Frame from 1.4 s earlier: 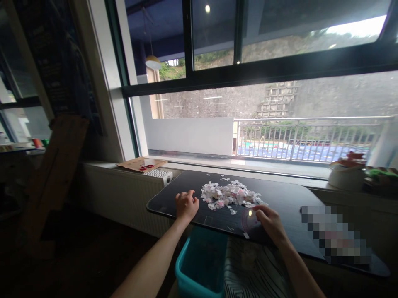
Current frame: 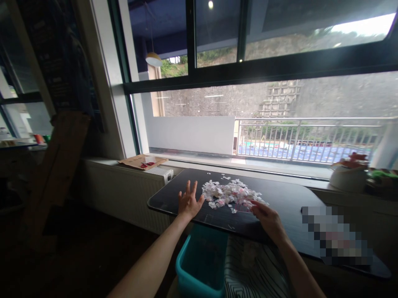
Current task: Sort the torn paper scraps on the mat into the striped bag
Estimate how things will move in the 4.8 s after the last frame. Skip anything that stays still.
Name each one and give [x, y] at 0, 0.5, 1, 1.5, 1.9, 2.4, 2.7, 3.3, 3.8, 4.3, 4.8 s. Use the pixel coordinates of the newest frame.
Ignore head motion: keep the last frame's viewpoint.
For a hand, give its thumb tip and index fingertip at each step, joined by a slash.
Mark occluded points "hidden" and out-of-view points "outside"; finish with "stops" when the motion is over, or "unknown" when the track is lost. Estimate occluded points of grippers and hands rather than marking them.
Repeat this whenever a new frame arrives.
pink transparent protractor: [248, 204] [248, 211] [252, 219] [252, 221] [250, 214] [245, 208] [240, 210] [237, 213] [239, 212] [235, 212] [232, 221]
small white paper scrap: hidden [242, 223] [247, 232] [248, 237] hidden hidden hidden hidden hidden hidden hidden
small white paper scrap: [233, 211] [233, 211] [233, 211] [233, 211] [233, 211] [233, 211] [231, 212] [229, 217] [228, 219] [223, 223] hidden
left hand: [201, 195]/[197, 182] [202, 195]/[199, 197] [201, 195]/[195, 183] [200, 194]/[195, 182] [201, 194]/[198, 186] [201, 195]/[199, 188] [201, 194]/[195, 181] stops
right hand: [252, 207]/[250, 202] [258, 209]/[253, 204] [260, 209]/[255, 208] [260, 210]/[255, 211] [259, 209]/[253, 205] [251, 208]/[249, 205] [248, 211]/[246, 209] [247, 214]/[245, 213] [248, 214]/[245, 212] [244, 214]/[242, 213] [243, 219]/[240, 217]

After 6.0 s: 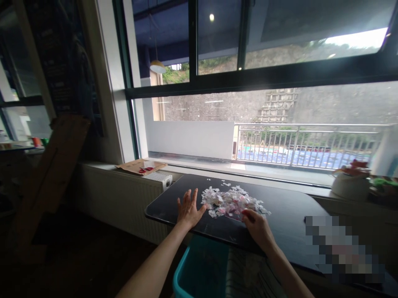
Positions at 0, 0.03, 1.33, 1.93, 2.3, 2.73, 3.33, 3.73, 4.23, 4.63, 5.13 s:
pink transparent protractor: [236, 214] [237, 214] [244, 214] [245, 216] [241, 218] [239, 217] [235, 222] [234, 223] [232, 227] [231, 228] [234, 220]
small white paper scrap: hidden hidden [234, 218] [233, 220] [231, 221] [227, 222] [225, 232] [221, 237] hidden hidden hidden
right hand: [244, 215]/[241, 213] [245, 215]/[241, 213] [252, 215]/[249, 213] [254, 214]/[251, 210] [252, 215]/[247, 211] [249, 216]/[244, 212] [246, 220]/[241, 215] [244, 221]/[239, 218] [242, 222]/[237, 220] [240, 224]/[236, 222] [243, 217]/[239, 216]

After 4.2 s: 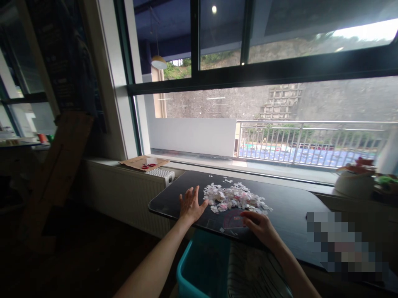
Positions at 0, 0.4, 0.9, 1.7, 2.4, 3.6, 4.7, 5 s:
pink transparent protractor: [234, 223] [233, 224] [236, 216] [262, 208] [259, 209] [261, 211] [257, 217] [257, 218]
right hand: [244, 218]/[239, 216] [241, 220]/[238, 218] [245, 214]/[241, 212] [269, 210]/[265, 206] [267, 211]/[262, 207] [271, 212]/[266, 209] [269, 216]/[264, 214] [269, 216]/[264, 215]

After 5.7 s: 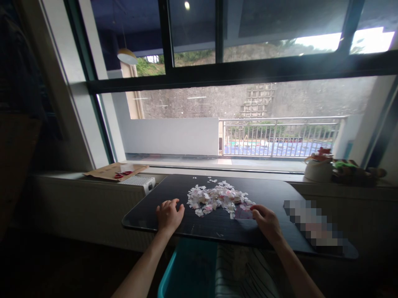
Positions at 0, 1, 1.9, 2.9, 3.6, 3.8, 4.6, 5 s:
pink transparent protractor: [245, 212] [247, 214] [239, 215] [233, 228] [219, 230] [221, 227] [221, 232] [220, 234]
right hand: [253, 211]/[248, 210] [257, 209]/[251, 208] [248, 214]/[243, 214] [239, 235]/[234, 233] [227, 236]/[223, 236] [230, 234]/[225, 235] [231, 233]/[227, 234] [230, 237]/[225, 239]

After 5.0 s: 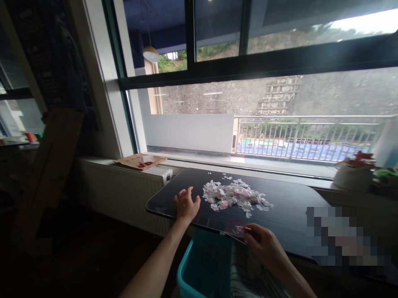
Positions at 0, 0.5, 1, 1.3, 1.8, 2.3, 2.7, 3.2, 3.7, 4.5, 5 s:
pink transparent protractor: [236, 230] [263, 212] [260, 215] [259, 215] [260, 219] [260, 221] [259, 219] [264, 220] [263, 227] [265, 232] [269, 237]
narrow white paper scrap: hidden [248, 214] [248, 214] [248, 214] [249, 218] [249, 220] [249, 220] [254, 222] [255, 223] [255, 237] [258, 242]
right hand: [246, 235]/[241, 236] [271, 213]/[268, 212] [268, 216]/[264, 215] [267, 217]/[263, 216] [271, 219]/[267, 220] [271, 221]/[266, 223] [268, 219]/[264, 219] [274, 220]/[269, 222] [268, 226]/[265, 226] [275, 234]/[271, 236] [280, 239]/[276, 241]

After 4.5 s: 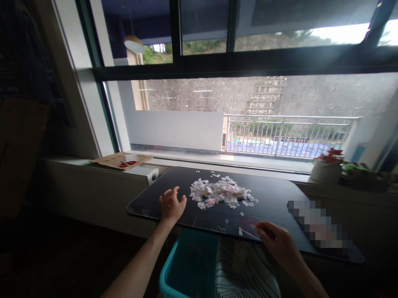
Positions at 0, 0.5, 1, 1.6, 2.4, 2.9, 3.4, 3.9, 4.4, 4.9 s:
pink transparent protractor: [250, 227] [253, 231] [256, 217] [247, 215] [224, 225] [218, 227] [216, 229] [217, 226] [215, 231] [236, 221]
left hand: [183, 196]/[181, 189] [183, 196]/[181, 188] [183, 195]/[181, 189] [183, 195]/[181, 188] [182, 196]/[182, 194] [183, 194]/[181, 202] [181, 196]/[181, 198] [183, 194]/[182, 202] [181, 192]/[182, 202] [182, 196]/[180, 183]
right hand: [259, 228]/[256, 230] [263, 232]/[260, 235] [265, 222]/[262, 221] [255, 221]/[250, 220] [231, 231]/[228, 233] [227, 234]/[223, 238] [226, 234]/[223, 240] [226, 230]/[223, 235] [225, 235]/[221, 239] [246, 227]/[242, 227]

